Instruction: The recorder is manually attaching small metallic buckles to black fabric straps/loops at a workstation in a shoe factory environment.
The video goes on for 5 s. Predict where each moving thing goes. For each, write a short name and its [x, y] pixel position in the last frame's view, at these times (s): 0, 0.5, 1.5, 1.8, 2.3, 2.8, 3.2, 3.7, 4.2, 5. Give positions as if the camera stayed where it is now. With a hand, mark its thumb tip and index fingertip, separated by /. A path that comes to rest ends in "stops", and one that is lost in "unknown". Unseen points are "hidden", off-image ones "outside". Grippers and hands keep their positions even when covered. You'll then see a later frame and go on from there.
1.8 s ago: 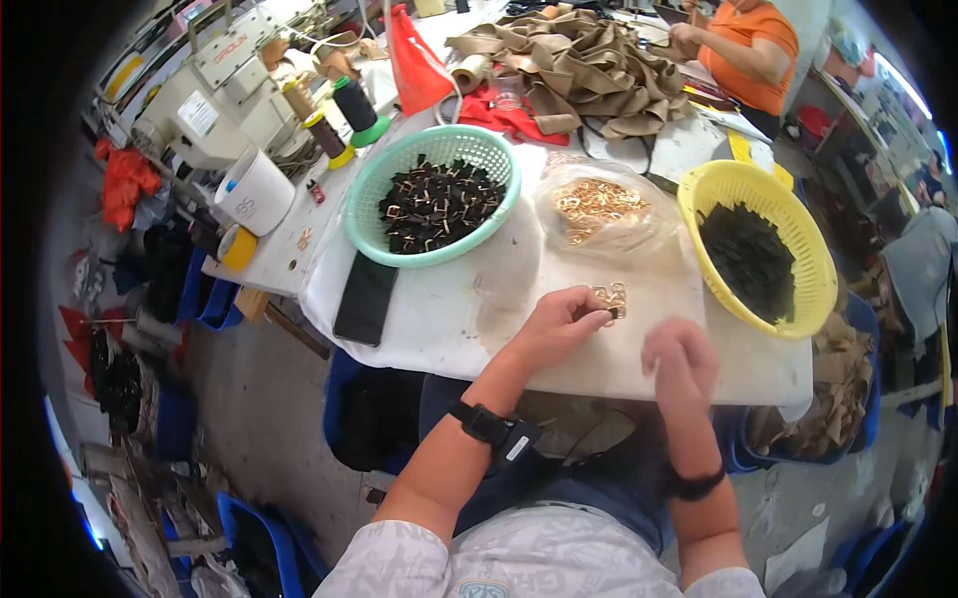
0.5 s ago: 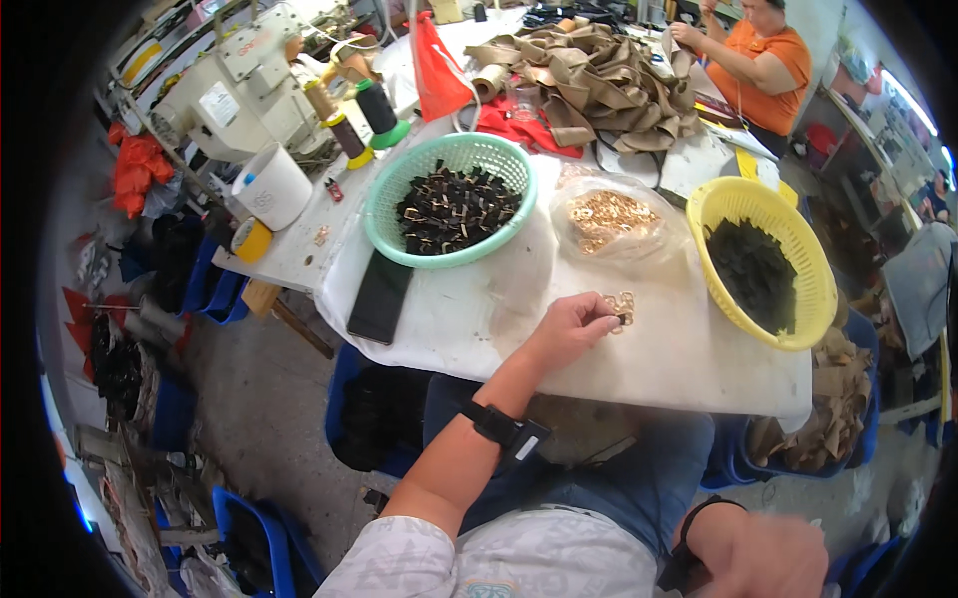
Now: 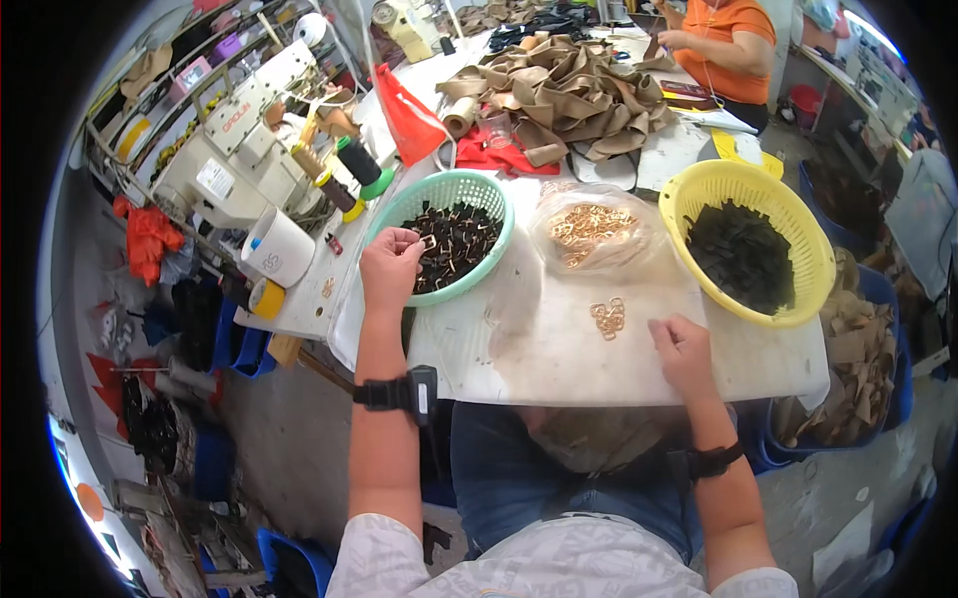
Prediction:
small bunch of gold buckles: hidden [576, 255] [583, 313] [583, 313] [583, 313] [583, 313] [583, 313] hidden hidden hidden
small bunch of gold buckles: hidden hidden [578, 256] [582, 258] [563, 287] [587, 298] [587, 298] hidden hidden hidden
left hand: [423, 241]/[419, 239] [562, 264]/[564, 258] [574, 264]/[576, 252] [577, 267]/[574, 252] [567, 284]/[571, 279] [565, 293]/[574, 284] [581, 251]/[581, 246] [573, 311]/[569, 297] [574, 322]/[565, 317] [554, 307]/[562, 302]
right hand: [653, 327]/[662, 342] [647, 328]/[657, 340] [645, 327]/[656, 339] [645, 327]/[656, 340] [646, 328]/[657, 341] [644, 328]/[655, 340] [645, 327]/[656, 340] [645, 326]/[655, 338] [700, 306]/[704, 308] [761, 288]/[762, 279]

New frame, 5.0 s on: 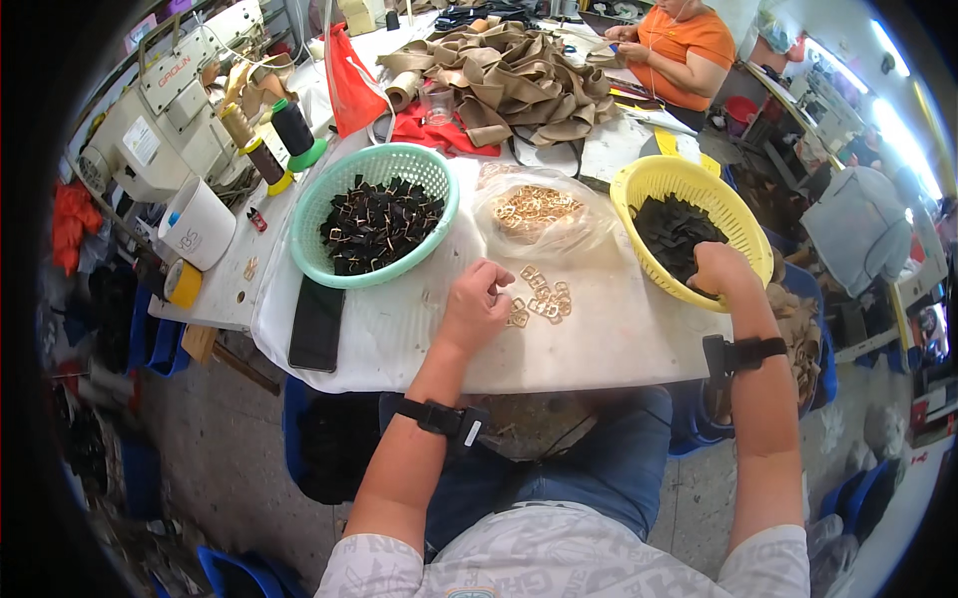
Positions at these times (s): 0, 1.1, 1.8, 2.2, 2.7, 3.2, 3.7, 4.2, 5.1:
small gold buckle: hidden hidden [519, 267] [506, 280] [531, 301] [538, 311] [544, 312] stops
left hand: [498, 290]/[507, 284] [503, 298]/[507, 296] [518, 263]/[514, 262] [501, 280]/[504, 278] [521, 301]/[525, 298] [529, 305]/[535, 305] [533, 308]/[537, 312] [538, 310]/[540, 314] [537, 314]/[546, 319]
right hand: [700, 277]/[701, 269] [577, 316]/[581, 312] [577, 314]/[580, 307] [578, 317]/[582, 310] [566, 320]/[561, 305] [557, 328]/[562, 308] stops

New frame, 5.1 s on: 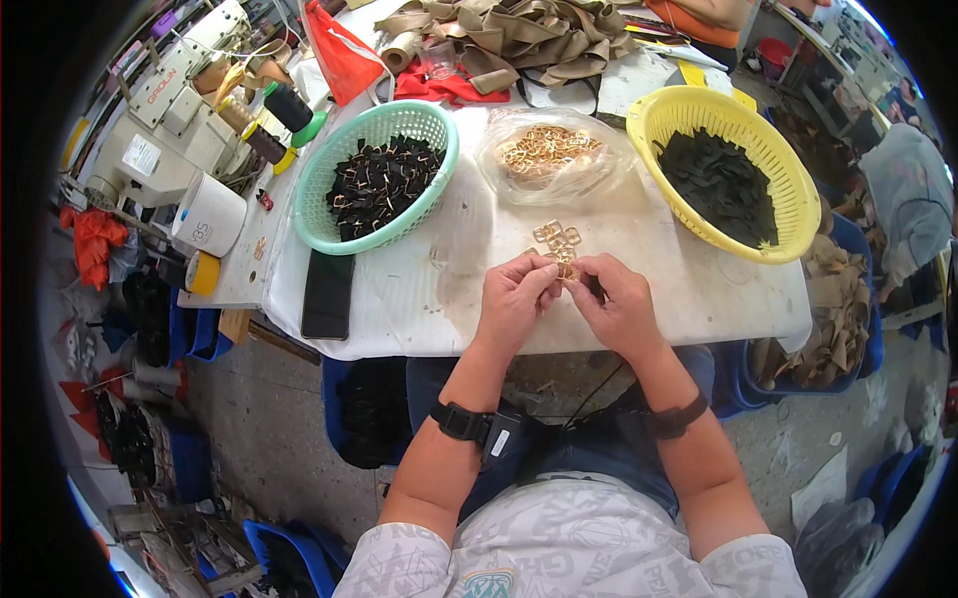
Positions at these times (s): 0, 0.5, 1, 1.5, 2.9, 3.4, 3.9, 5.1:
right hand: [573, 284]/[577, 266] [583, 275]/[583, 258] [597, 276]/[596, 263] [595, 280]/[587, 272] [576, 284]/[576, 258] [575, 288]/[575, 270] [577, 287]/[575, 269] [581, 283]/[578, 267]

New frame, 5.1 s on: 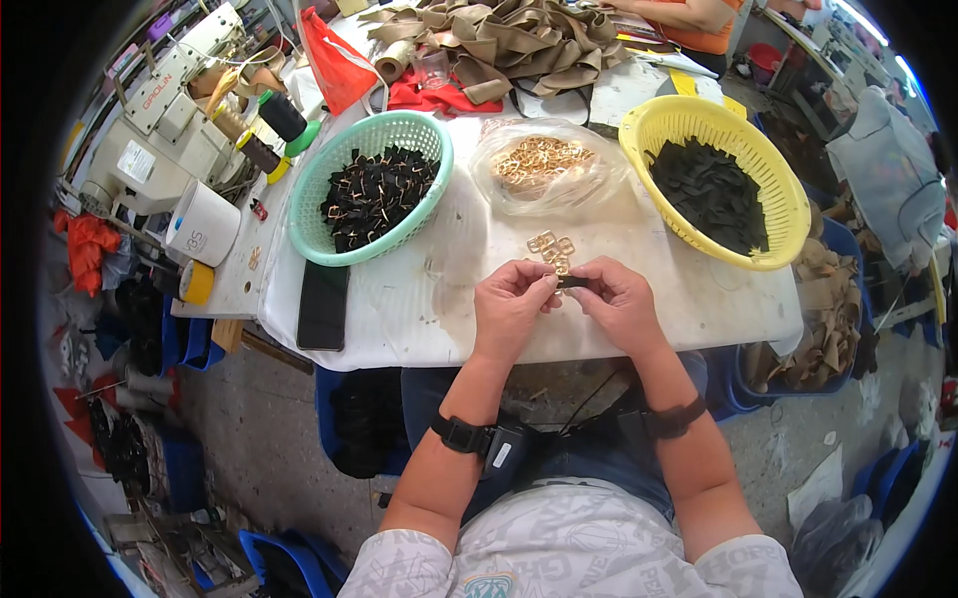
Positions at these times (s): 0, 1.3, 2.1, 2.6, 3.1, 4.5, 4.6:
right hand: [575, 293]/[572, 276] [579, 288]/[574, 265] [579, 277]/[570, 265] [570, 288]/[565, 276] [573, 289]/[570, 283] [589, 265]/[578, 271] [585, 267]/[575, 272]

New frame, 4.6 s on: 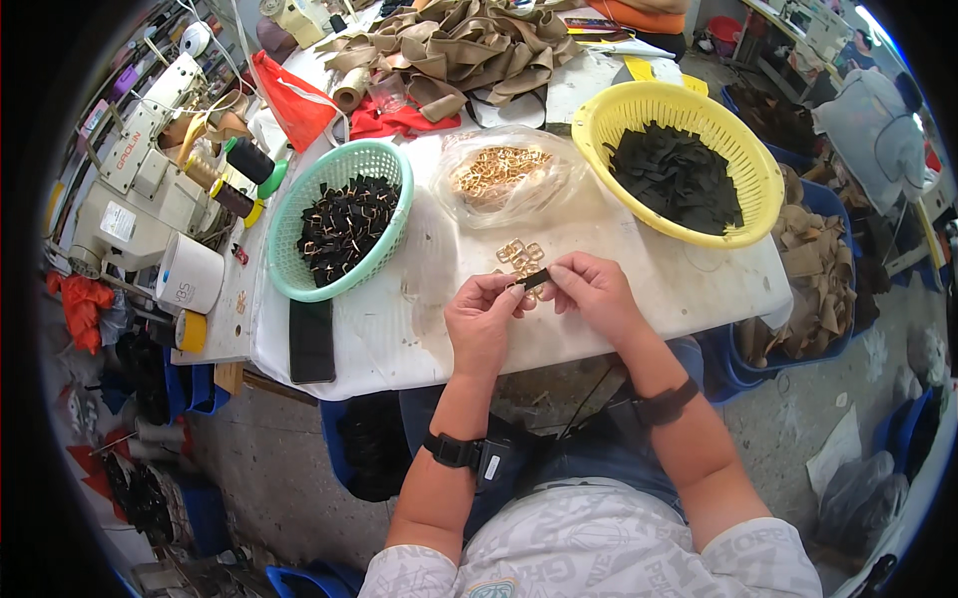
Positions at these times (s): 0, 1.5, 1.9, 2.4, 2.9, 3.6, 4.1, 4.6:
short black fabric strap: [534, 278] [538, 283] [549, 291] [538, 293] [539, 289] stops
left hand: [516, 287]/[514, 279] [521, 288]/[518, 282] [531, 293]/[530, 287] stops
right hand: [556, 270]/[547, 277] [559, 280]/[545, 281] [551, 288]/[541, 288] [548, 291]/[544, 291] [554, 287]/[549, 287] stops

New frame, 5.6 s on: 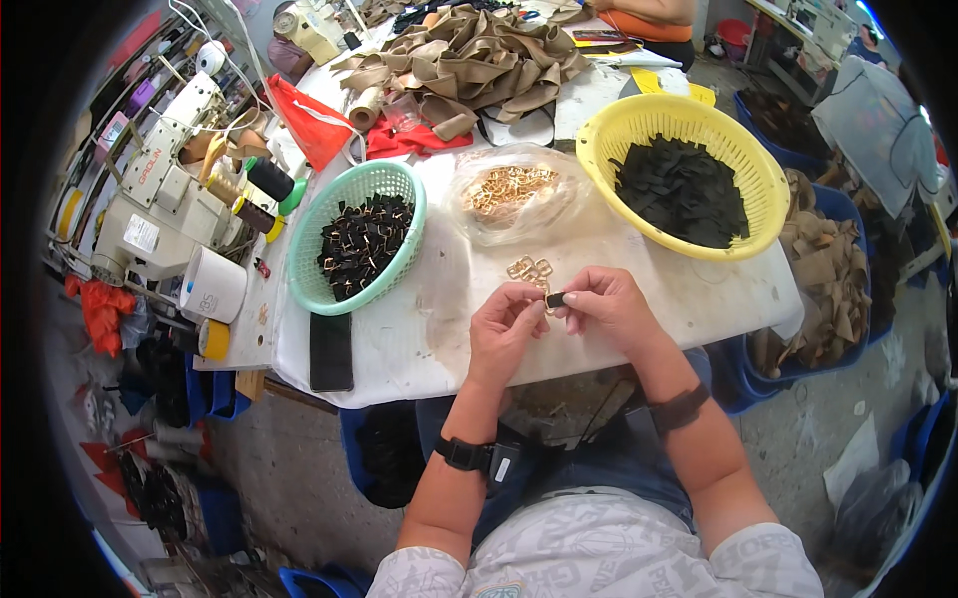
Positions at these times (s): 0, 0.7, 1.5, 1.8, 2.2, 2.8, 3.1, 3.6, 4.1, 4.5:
short black fabric strap: [555, 300] [558, 302] [546, 315] [549, 313] [556, 307] [554, 299] [563, 300] [569, 307] [572, 311] [569, 315]
small gold buckle: [546, 303] [550, 303] [540, 315] [544, 313] [553, 307] [553, 302] [557, 303] [561, 310] stops
left hand: [540, 306]/[538, 292] [547, 310]/[547, 303] [534, 315]/[534, 316] [539, 314]/[536, 311] [550, 317]/[548, 310] [556, 308]/[556, 315] [559, 309]/[559, 314] [561, 317]/[563, 321] [565, 323]/[569, 326] [563, 326]/[567, 329]
right hand: [570, 295]/[566, 296] [571, 297]/[568, 299] [559, 310]/[558, 309] [558, 311]/[556, 312] [564, 309]/[562, 311] [563, 305]/[560, 300] [556, 315]/[553, 302] [557, 322]/[560, 308] [564, 319]/[572, 311] [561, 327]/[565, 314]

